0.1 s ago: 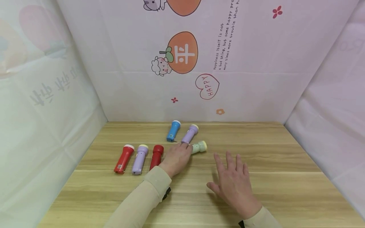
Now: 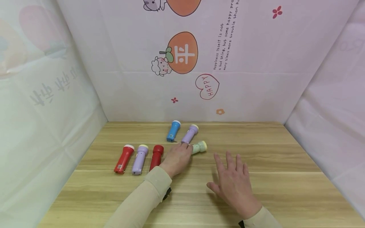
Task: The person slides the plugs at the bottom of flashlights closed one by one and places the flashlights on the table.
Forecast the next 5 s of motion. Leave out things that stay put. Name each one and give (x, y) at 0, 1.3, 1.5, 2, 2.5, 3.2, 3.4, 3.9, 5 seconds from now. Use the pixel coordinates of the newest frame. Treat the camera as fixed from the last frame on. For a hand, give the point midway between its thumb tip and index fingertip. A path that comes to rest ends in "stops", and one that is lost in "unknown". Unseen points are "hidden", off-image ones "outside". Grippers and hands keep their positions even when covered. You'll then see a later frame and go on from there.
pale green flashlight: (196, 149) (197, 149) (197, 151) (196, 152) (196, 154) (194, 157) (192, 157) (190, 157) (194, 155)
left hand: (194, 152) (195, 152) (194, 152) (195, 156) (195, 159) (194, 163) (193, 163) (194, 162) (200, 155)

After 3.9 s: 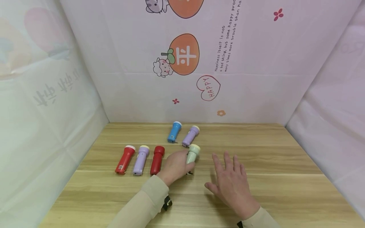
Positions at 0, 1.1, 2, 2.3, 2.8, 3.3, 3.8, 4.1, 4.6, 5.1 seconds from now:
left hand: (195, 163) (201, 156) (200, 153) (200, 153) (199, 153) (199, 153) stops
right hand: (213, 169) (210, 166) (204, 167) (203, 168) (201, 170) stops

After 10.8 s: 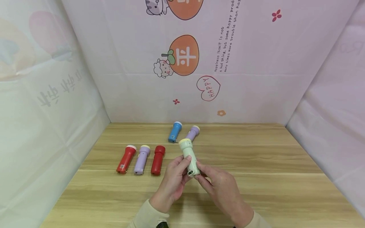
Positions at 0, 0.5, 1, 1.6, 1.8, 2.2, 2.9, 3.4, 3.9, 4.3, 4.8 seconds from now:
pale green flashlight: (190, 157) (189, 157) (189, 157) (190, 158) (189, 158) (190, 157) (189, 157) (187, 159) (183, 159) (179, 159) (178, 159)
left hand: (195, 156) (195, 156) (195, 156) (195, 157) (195, 158) (196, 159) (193, 156) (192, 158) (188, 165) (183, 164) (181, 163)
right hand: (200, 171) (200, 171) (199, 171) (199, 171) (199, 171) (199, 171) (204, 171) (210, 164) stops

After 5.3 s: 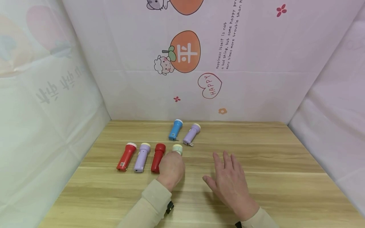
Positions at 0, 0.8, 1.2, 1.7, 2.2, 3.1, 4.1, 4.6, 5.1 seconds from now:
left hand: (181, 162) (183, 162) (181, 156) (173, 141) (176, 132) (183, 134) (181, 140) stops

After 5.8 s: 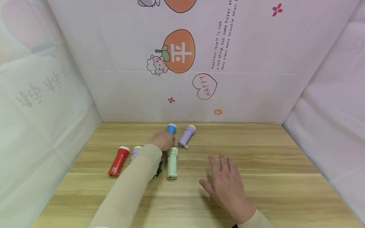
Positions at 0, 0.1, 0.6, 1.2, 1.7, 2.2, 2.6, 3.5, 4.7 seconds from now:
blue flashlight: (171, 132) (171, 132) (170, 133) (169, 132) (171, 128) (175, 129) (182, 133) (191, 138) (189, 147)
left hand: (177, 143) (177, 143) (177, 143) (177, 140) (180, 132) (183, 131) (187, 132) (194, 138) (195, 148)
right hand: (209, 168) (209, 168) (210, 169) (210, 169) (209, 169) (209, 169) (208, 168) (206, 165) (201, 168)

